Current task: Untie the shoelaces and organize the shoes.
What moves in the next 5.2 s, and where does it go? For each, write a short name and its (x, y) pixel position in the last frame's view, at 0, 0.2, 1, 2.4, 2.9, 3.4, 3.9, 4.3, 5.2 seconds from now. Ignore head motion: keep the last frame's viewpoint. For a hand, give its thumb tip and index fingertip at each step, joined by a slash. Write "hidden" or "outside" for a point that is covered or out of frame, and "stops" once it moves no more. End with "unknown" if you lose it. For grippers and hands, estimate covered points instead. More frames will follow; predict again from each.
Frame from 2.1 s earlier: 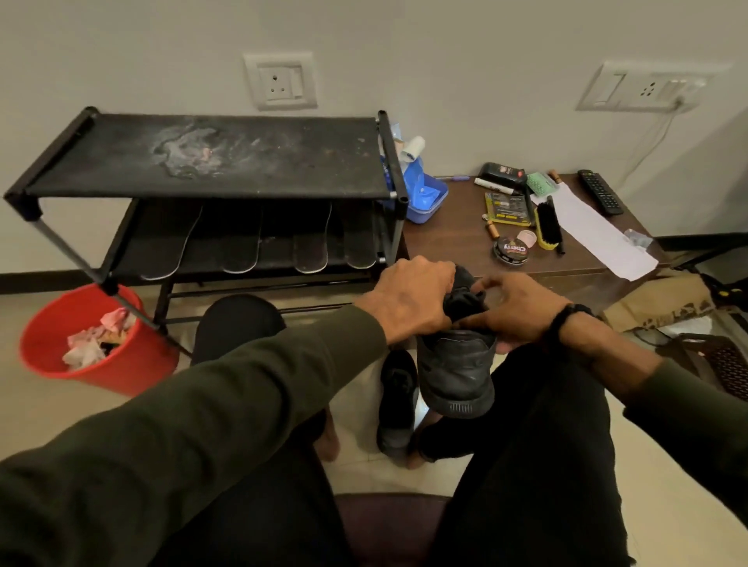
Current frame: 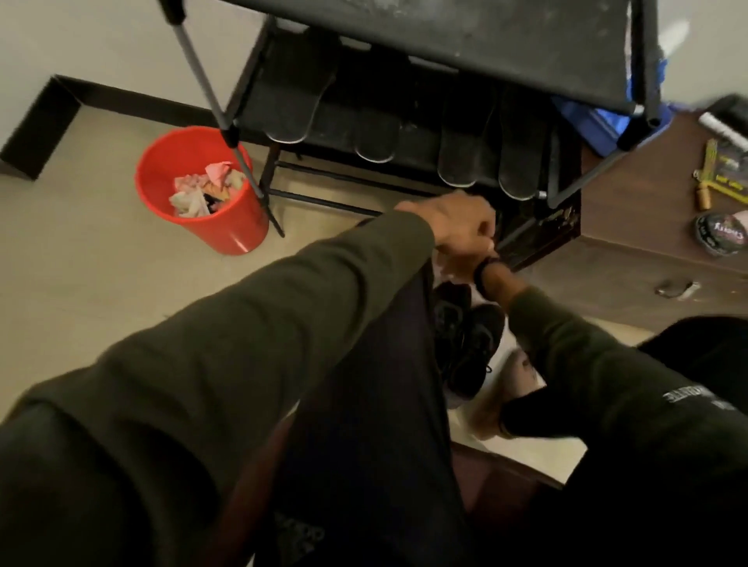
yellow and grey sneaker: hidden hidden (213, 414) outside (679, 233) (677, 218) (671, 213) (675, 213) (687, 215)
left hand: (491, 246)/(489, 245) (346, 186)/(347, 198) (275, 455)/(266, 454) outside (689, 222)/(695, 198) (703, 200)/(689, 182) (702, 176)/(659, 201) (722, 177)/(685, 161) (715, 151)/(709, 167)

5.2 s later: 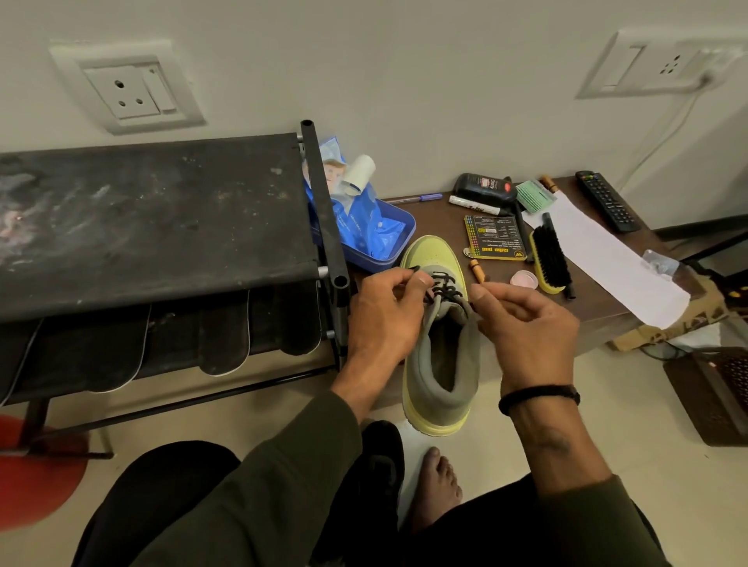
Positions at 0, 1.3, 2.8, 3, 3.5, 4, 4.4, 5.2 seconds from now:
yellow and grey sneaker: (438, 336) (515, 534) (446, 351) (448, 347) (451, 360) (444, 352) (441, 356) outside
right hand: (473, 291)/(481, 287) outside (442, 318)/(477, 286) (445, 318)/(487, 296) (453, 364)/(438, 342) (443, 332)/(448, 318) (461, 365)/(441, 367) outside/(368, 472)

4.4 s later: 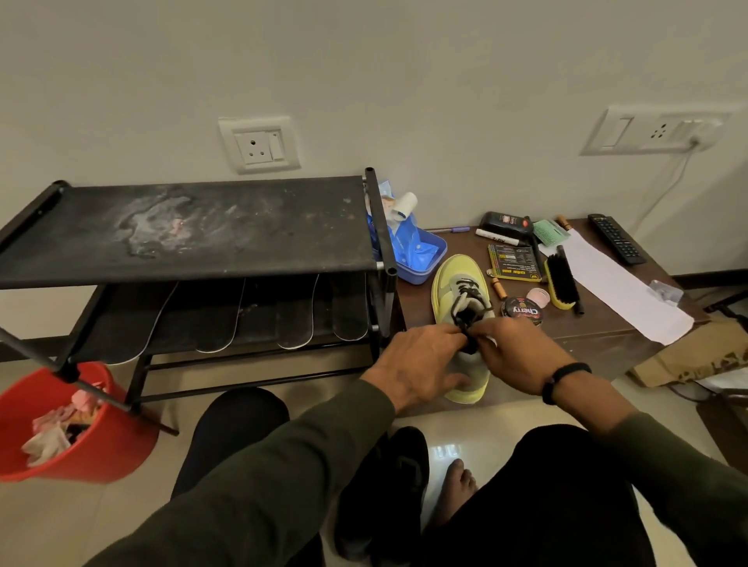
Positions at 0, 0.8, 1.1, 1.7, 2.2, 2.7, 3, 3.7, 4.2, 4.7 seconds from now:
yellow and grey sneaker: (463, 327) (426, 413) (83, 554) outside outside outside outside hidden hidden hidden
yellow and grey sneaker: hidden hidden hidden outside outside outside outside (341, 496) (455, 336) (456, 325)
left hand: (473, 379)/(468, 348) (444, 430)/(447, 339) (187, 518)/(253, 389) outside outside outside outside (367, 403)/(336, 358) (462, 332)/(451, 326) (468, 307)/(446, 311)
right hand: (479, 341)/(464, 345) (415, 436)/(414, 354) (143, 515)/(155, 373) outside outside outside outside (384, 388)/(378, 347) (478, 337)/(480, 318) (489, 279)/(503, 271)

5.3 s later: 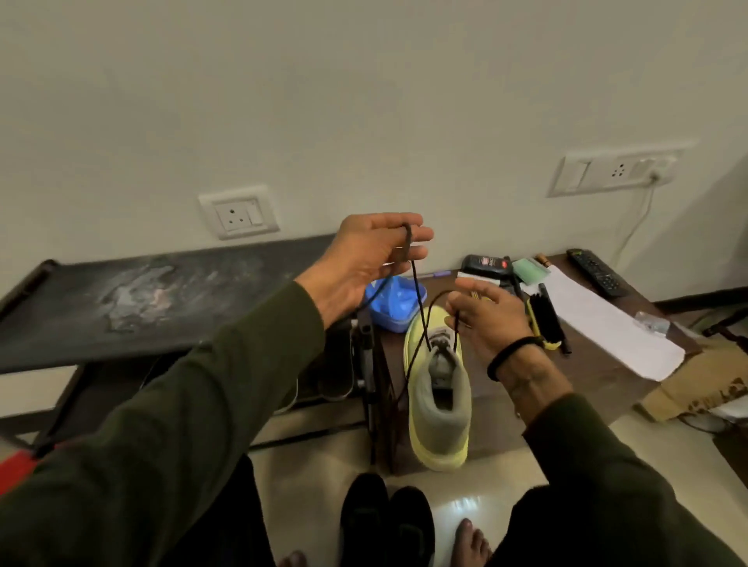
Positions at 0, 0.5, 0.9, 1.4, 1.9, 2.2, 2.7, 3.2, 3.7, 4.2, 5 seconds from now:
yellow and grey sneaker: (437, 388) (438, 461) (433, 465) (435, 419) (444, 415) (443, 400) (441, 390) (454, 393) (447, 402) (447, 396) (437, 391)
left hand: (416, 230)/(421, 226) (481, 38)/(481, 86) (478, 158)/(487, 152) (469, 282)/(462, 294) (456, 252)/(458, 282) (441, 365)/(434, 355) (449, 357)/(445, 354) (457, 353)/(450, 352) (453, 349)/(452, 348) (450, 340)/(446, 332) (447, 348)/(440, 344)
right hand: (448, 302)/(454, 286) (485, 142)/(488, 132) (502, 146)/(505, 134) (496, 281)/(478, 284) (480, 340)/(469, 338) (481, 392)/(490, 382) (454, 395)/(464, 400) (450, 368)/(492, 352) (452, 385)/(445, 378) (463, 378)/(486, 364) (452, 382)/(459, 382)

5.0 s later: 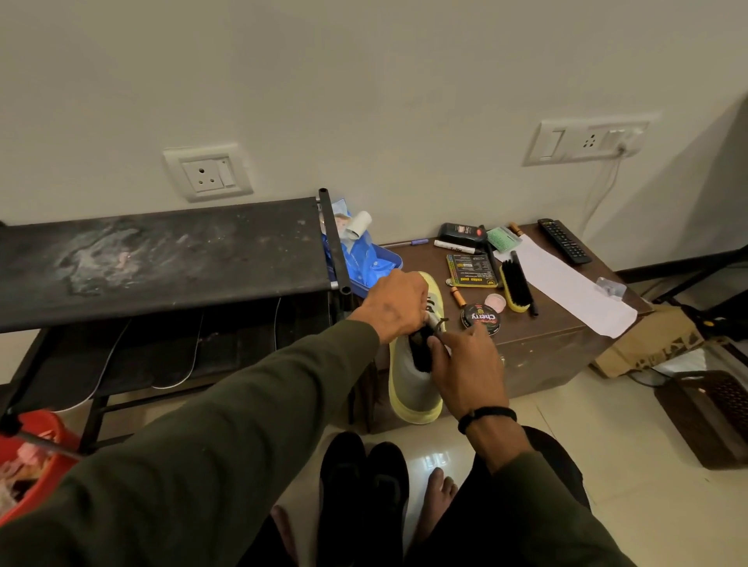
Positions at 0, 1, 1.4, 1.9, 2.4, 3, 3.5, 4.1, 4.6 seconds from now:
black sneaker: (386, 503) (386, 503) (386, 503) (386, 503) (386, 503) (386, 503) (386, 503) (384, 507) (387, 527)
black sneaker: (342, 497) (342, 497) (342, 497) (342, 497) (342, 497) (342, 497) (342, 497) (336, 494) (330, 540)
yellow and grey sneaker: (416, 348) (414, 371) outside hidden outside outside hidden hidden hidden
left hand: (425, 310)/(419, 307) (395, 356)/(401, 325) (314, 543)/(330, 428) outside outside outside (204, 399)/(191, 423) outside (335, 541)/(339, 506)
right hand: (430, 341)/(436, 342) (428, 400)/(435, 373) (276, 514)/(286, 420) outside outside outside (293, 444)/(300, 446) outside/(362, 566) (362, 530)/(370, 509)

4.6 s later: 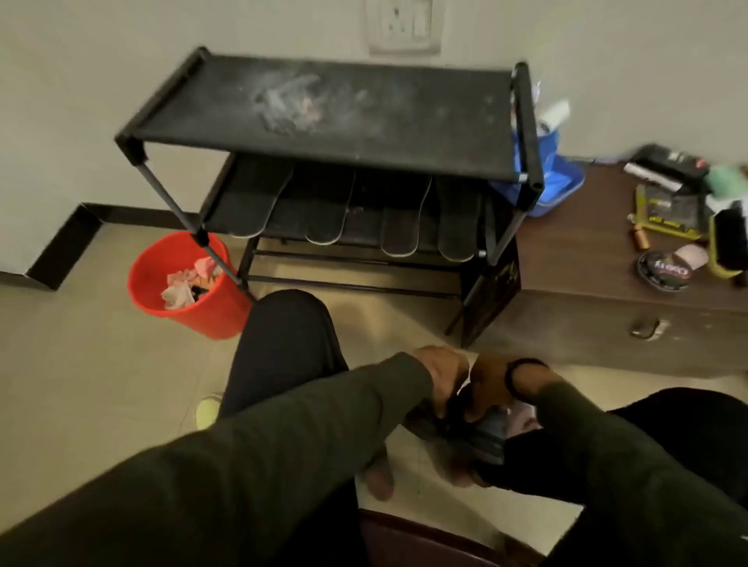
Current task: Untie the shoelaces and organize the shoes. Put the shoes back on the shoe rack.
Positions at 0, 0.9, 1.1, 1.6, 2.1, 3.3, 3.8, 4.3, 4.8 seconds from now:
black sneaker: (482, 427) (481, 97) (477, 100) (474, 110) stops
black sneaker: (430, 415) (390, 94) (387, 93) (383, 103) stops
yellow and grey sneaker: (209, 412) (209, 412) (209, 412) (209, 412) (229, 414) (113, 345) (224, 69) (284, 85) (294, 83)
yellow and grey sneaker: hidden hidden hidden (135, 482) (198, 446) outside (40, 44) (180, 57) (195, 78)
left hand: (443, 418)/(450, 392) (377, 129)/(374, 102) (381, 130)/(369, 102) (230, 348)/(223, 342) (265, 500)/(268, 461) outside/(26, 295) (66, 94)/(83, 6) (172, 106)/(186, 64) (358, 128)/(336, 115)
right hand: (469, 419)/(479, 405) (486, 135)/(498, 112) (476, 129)/(482, 113) (199, 350)/(215, 332) (241, 473)/(262, 461) (113, 379)/(123, 345) (170, 101)/(179, 64) (240, 111)/(248, 99) (374, 121)/(392, 97)

